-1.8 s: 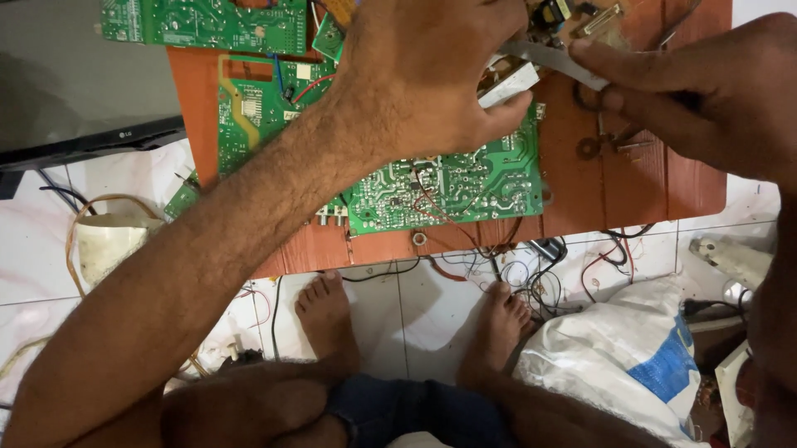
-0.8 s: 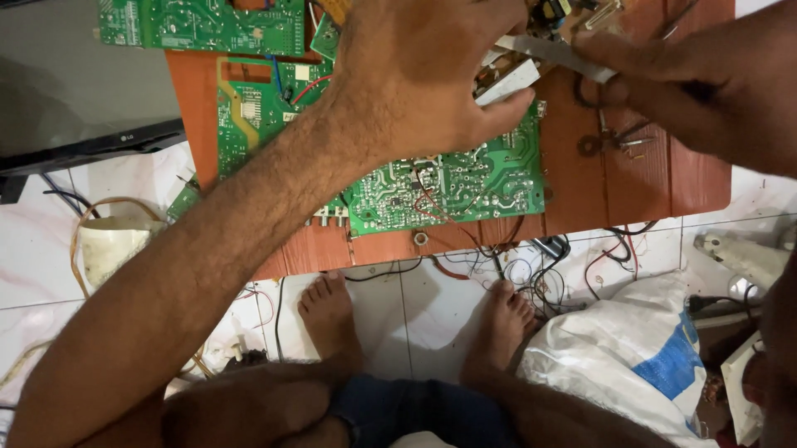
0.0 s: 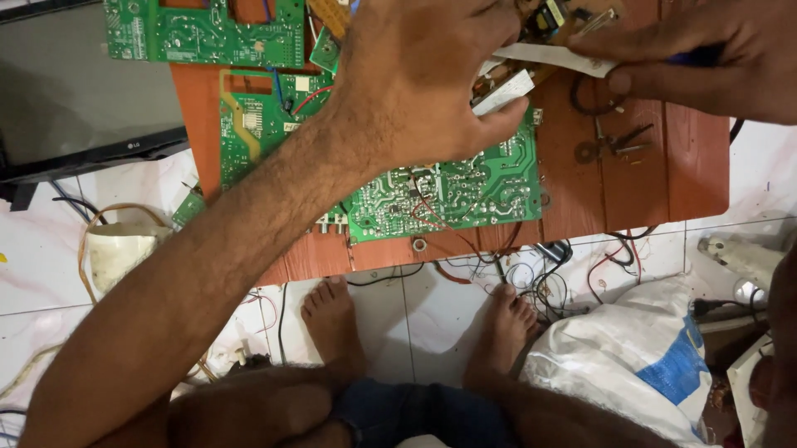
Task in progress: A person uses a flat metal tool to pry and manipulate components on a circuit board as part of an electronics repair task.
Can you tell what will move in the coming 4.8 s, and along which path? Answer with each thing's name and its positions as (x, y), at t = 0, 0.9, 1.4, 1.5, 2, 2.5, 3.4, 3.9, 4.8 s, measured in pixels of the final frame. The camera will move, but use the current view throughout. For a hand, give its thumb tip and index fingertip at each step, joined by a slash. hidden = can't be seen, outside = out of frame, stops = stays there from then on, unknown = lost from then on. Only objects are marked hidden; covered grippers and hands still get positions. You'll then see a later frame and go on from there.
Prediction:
left hand: (518, 93)/(510, 32) (520, 88)/(507, 40) (516, 96)/(508, 51) (518, 97)/(504, 51) (519, 95)/(524, 29) (516, 92)/(508, 47) (521, 97)/(519, 41) (513, 91)/(523, 19) (517, 94)/(500, 43)
right hand: (625, 87)/(582, 49) (623, 86)/(590, 54) (620, 93)/(582, 53) (623, 93)/(578, 52) (637, 76)/(600, 42) (622, 95)/(590, 59) (643, 99)/(614, 61) (636, 95)/(600, 66) (633, 93)/(590, 60)

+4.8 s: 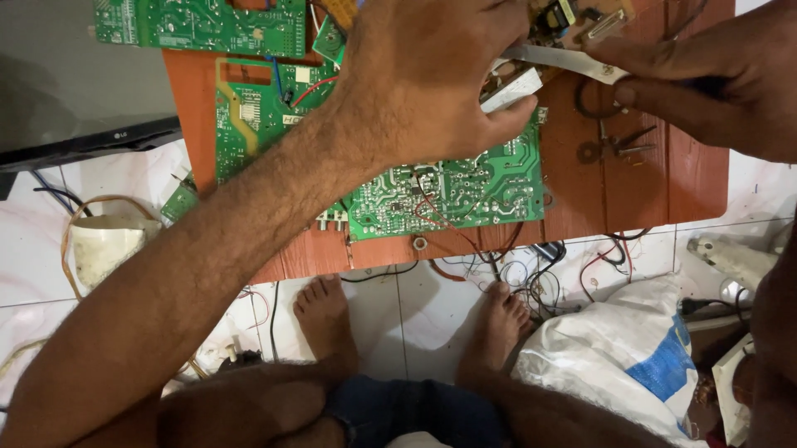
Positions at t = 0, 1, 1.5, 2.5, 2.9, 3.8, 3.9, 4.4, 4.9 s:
left hand: (525, 90)/(511, 38) (525, 91)/(537, 10) (524, 92)/(533, 25) (524, 89)/(516, 40) (526, 85)/(523, 32) (531, 92)/(534, 22) (530, 97)/(526, 34) (524, 96)/(517, 34) (531, 95)/(518, 33)
right hand: (638, 92)/(597, 58) (647, 84)/(613, 44) (628, 96)/(611, 56) (639, 94)/(615, 68) (626, 97)/(609, 57) (646, 88)/(612, 51) (652, 87)/(621, 44) (644, 101)/(614, 55) (647, 94)/(622, 68)

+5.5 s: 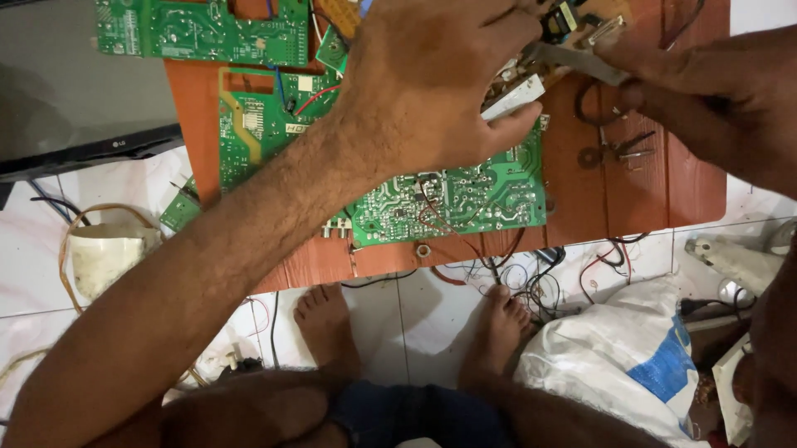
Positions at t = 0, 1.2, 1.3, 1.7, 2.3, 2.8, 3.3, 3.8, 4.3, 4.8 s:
flat metal blade tool with blue handle: (611, 75) (613, 76) (613, 76) (613, 78) (615, 79) (629, 69) (610, 83) (642, 71) (649, 73) (640, 69)
left hand: (532, 95)/(534, 31) (535, 93)/(526, 45) (537, 95)/(525, 44) (536, 98)/(521, 58) (537, 99)/(530, 34) (536, 100)/(546, 29) (535, 103)/(521, 56) (531, 100)/(538, 34) (537, 98)/(539, 43) (528, 96)/(529, 36)
right hand: (644, 94)/(613, 69) (645, 94)/(600, 60) (641, 93)/(601, 60) (644, 95)/(608, 64) (639, 103)/(602, 68) (659, 87)/(626, 51) (639, 103)/(594, 67) (667, 88)/(637, 44) (670, 90)/(627, 46) (662, 88)/(620, 49)

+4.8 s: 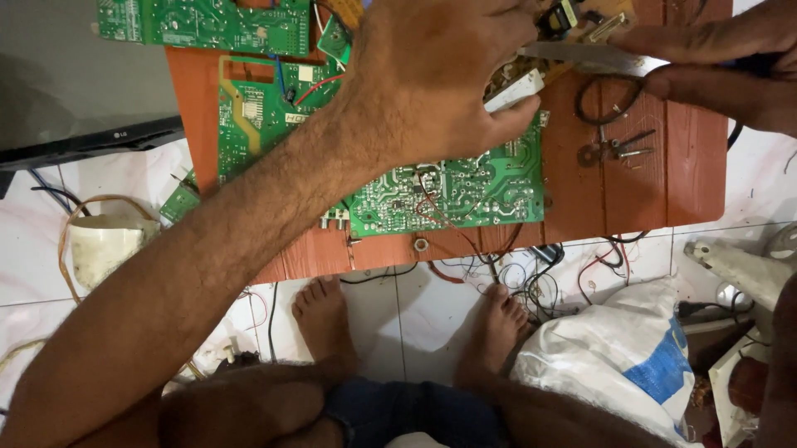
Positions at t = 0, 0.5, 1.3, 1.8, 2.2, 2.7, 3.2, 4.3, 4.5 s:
flat metal blade tool with blue handle: (640, 66) (632, 67) (629, 60) (645, 50) (631, 57) (632, 51) (630, 52) (635, 81) (635, 90)
left hand: (528, 92)/(530, 31) (529, 93)/(534, 27) (529, 93)/(538, 21) (532, 94)/(535, 29) (530, 95)/(526, 31) (526, 91)/(529, 21) (528, 91)/(518, 30) (538, 89)/(536, 38) (546, 88)/(540, 38)
right hand: (662, 85)/(621, 46) (657, 90)/(615, 48) (661, 70)/(626, 39) (662, 61)/(633, 38) (657, 67)/(622, 42) (660, 65)/(626, 46) (658, 60)/(619, 35) (668, 98)/(648, 53) (665, 113)/(646, 65)

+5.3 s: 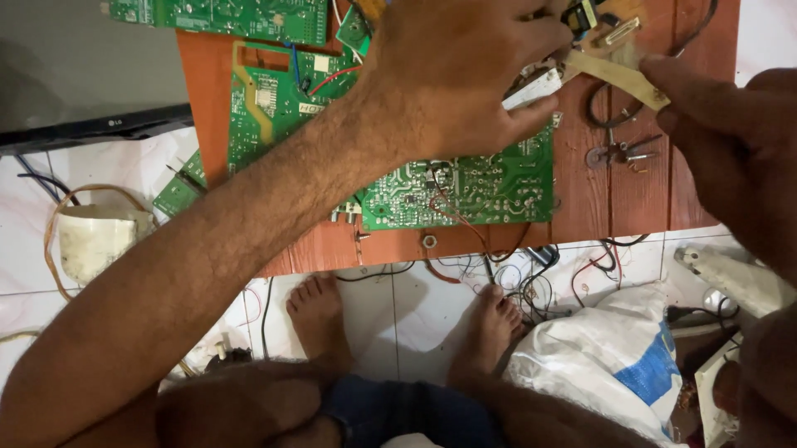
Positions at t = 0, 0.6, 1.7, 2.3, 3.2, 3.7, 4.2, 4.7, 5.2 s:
flat metal blade tool with blue handle: (649, 93) (628, 91) (641, 84) (630, 78) (631, 67) (621, 71) (633, 63) (636, 60) (620, 68)
left hand: (555, 91)/(554, 41) (544, 89)/(536, 54) (549, 86)/(552, 36) (545, 86)/(543, 39) (544, 86)/(549, 28) (546, 86)/(548, 33) (548, 84)/(536, 40) (545, 83)/(551, 24) (545, 80)/(530, 36)
right hand: (683, 119)/(657, 70) (656, 117)/(637, 77) (667, 102)/(647, 65) (650, 95)/(619, 52) (661, 77)/(641, 41) (644, 85)/(621, 46) (658, 76)/(626, 48) (660, 72)/(638, 37) (638, 81)/(620, 46)

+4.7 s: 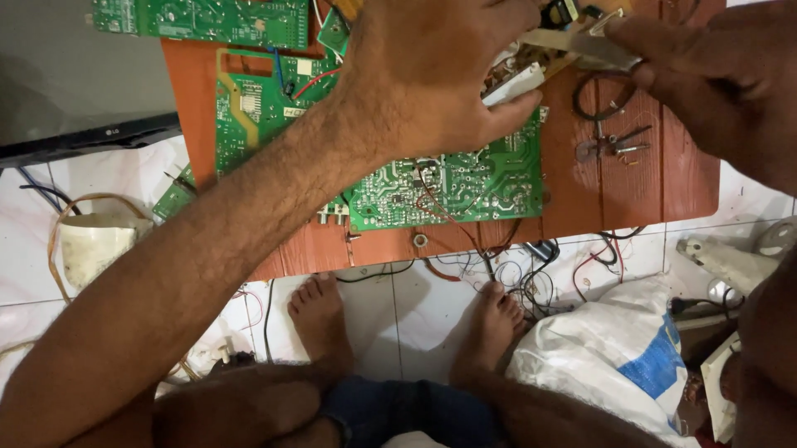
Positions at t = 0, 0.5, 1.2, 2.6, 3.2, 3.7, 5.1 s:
flat metal blade tool with blue handle: (624, 60) (607, 68) (592, 71) (601, 65) (604, 66) (631, 61) (611, 64)
left hand: (529, 86)/(531, 28) (529, 83)/(511, 40) (527, 85)/(512, 36) (528, 83)/(533, 25) (533, 85)/(520, 33) (530, 86)/(528, 31) (535, 88)/(521, 43)
right hand: (648, 71)/(625, 36) (626, 81)/(606, 46) (622, 92)/(595, 60) (630, 72)/(607, 39) (631, 84)/(607, 47) (653, 69)/(629, 36) (642, 75)/(625, 80)

